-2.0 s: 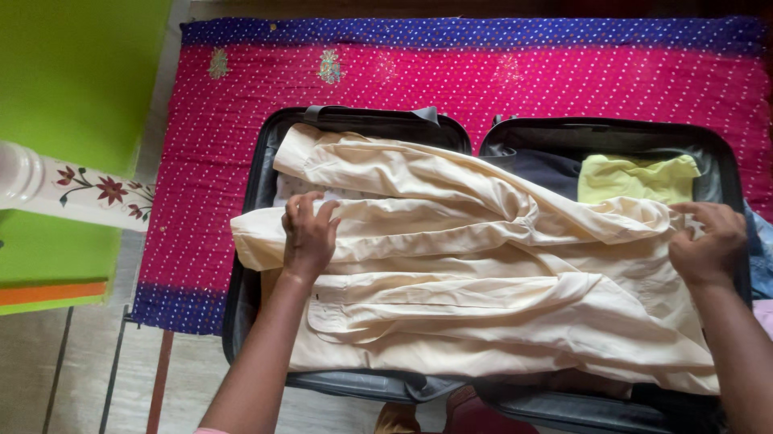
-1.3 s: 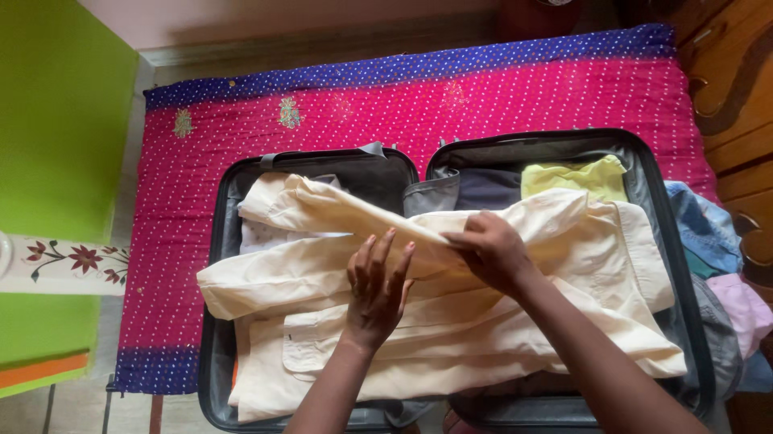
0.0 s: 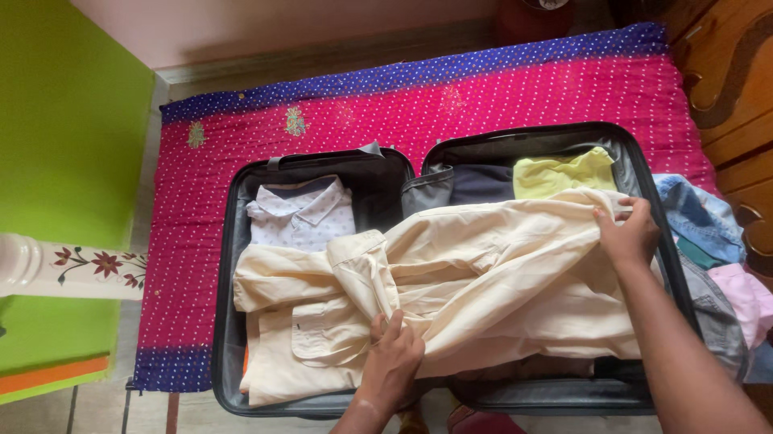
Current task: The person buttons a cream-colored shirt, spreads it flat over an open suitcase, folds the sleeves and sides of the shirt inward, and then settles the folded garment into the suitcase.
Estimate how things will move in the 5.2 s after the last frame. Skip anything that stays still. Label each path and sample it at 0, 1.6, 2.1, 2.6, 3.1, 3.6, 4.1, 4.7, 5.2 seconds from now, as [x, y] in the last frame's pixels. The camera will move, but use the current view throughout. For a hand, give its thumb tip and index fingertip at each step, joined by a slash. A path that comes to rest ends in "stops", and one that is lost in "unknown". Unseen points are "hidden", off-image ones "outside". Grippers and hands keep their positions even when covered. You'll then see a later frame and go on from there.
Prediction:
cream long-sleeved shirt: [453, 289] [458, 294] [438, 295] [435, 292] [450, 280] [422, 277] [410, 281] [403, 284] [417, 279]
left hand: [412, 354]/[412, 348] [289, 331]/[282, 299] [268, 291]/[275, 285] [260, 299]/[264, 296] [256, 260]/[257, 260] [297, 275]/[293, 267] [290, 293]/[296, 282] [296, 308]/[288, 306] [316, 295]/[306, 258]
right hand: [599, 213]/[618, 206] [563, 245]/[582, 235] unknown

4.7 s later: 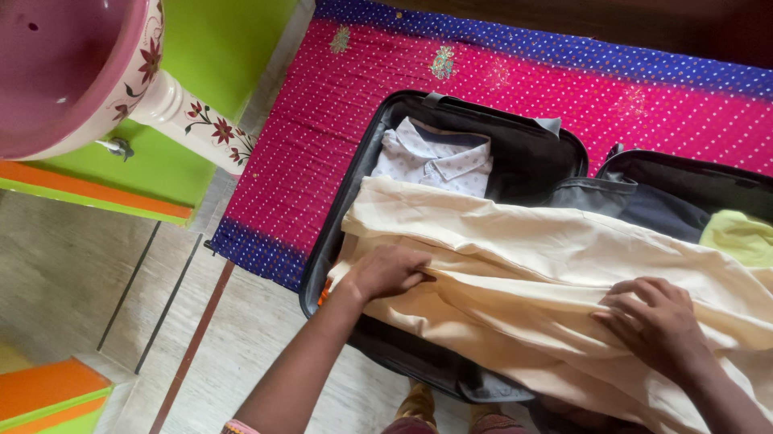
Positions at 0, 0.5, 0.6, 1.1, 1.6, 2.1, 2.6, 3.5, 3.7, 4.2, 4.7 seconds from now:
cream long-sleeved shirt: [568, 304] [573, 300] [576, 298] [566, 302] [573, 302] [598, 322] [617, 333] [574, 321] [563, 310] [549, 316] [586, 316]
left hand: [429, 275]/[421, 268] [440, 264]/[445, 220] [429, 267]/[432, 226] [433, 283]/[432, 244] [494, 336]/[507, 296] [501, 325]/[502, 321] [500, 342]/[503, 309] [376, 292]/[339, 279] [384, 286]/[340, 271] [446, 305]/[447, 276] [486, 364]/[494, 320]
right hand: [597, 317]/[608, 304] [658, 311]/[673, 277] [688, 310]/[713, 281] outside outside outside [750, 378]/[762, 364] [449, 319]/[451, 283] [408, 298]/[419, 263] [456, 251]/[445, 265] [503, 285]/[500, 276]

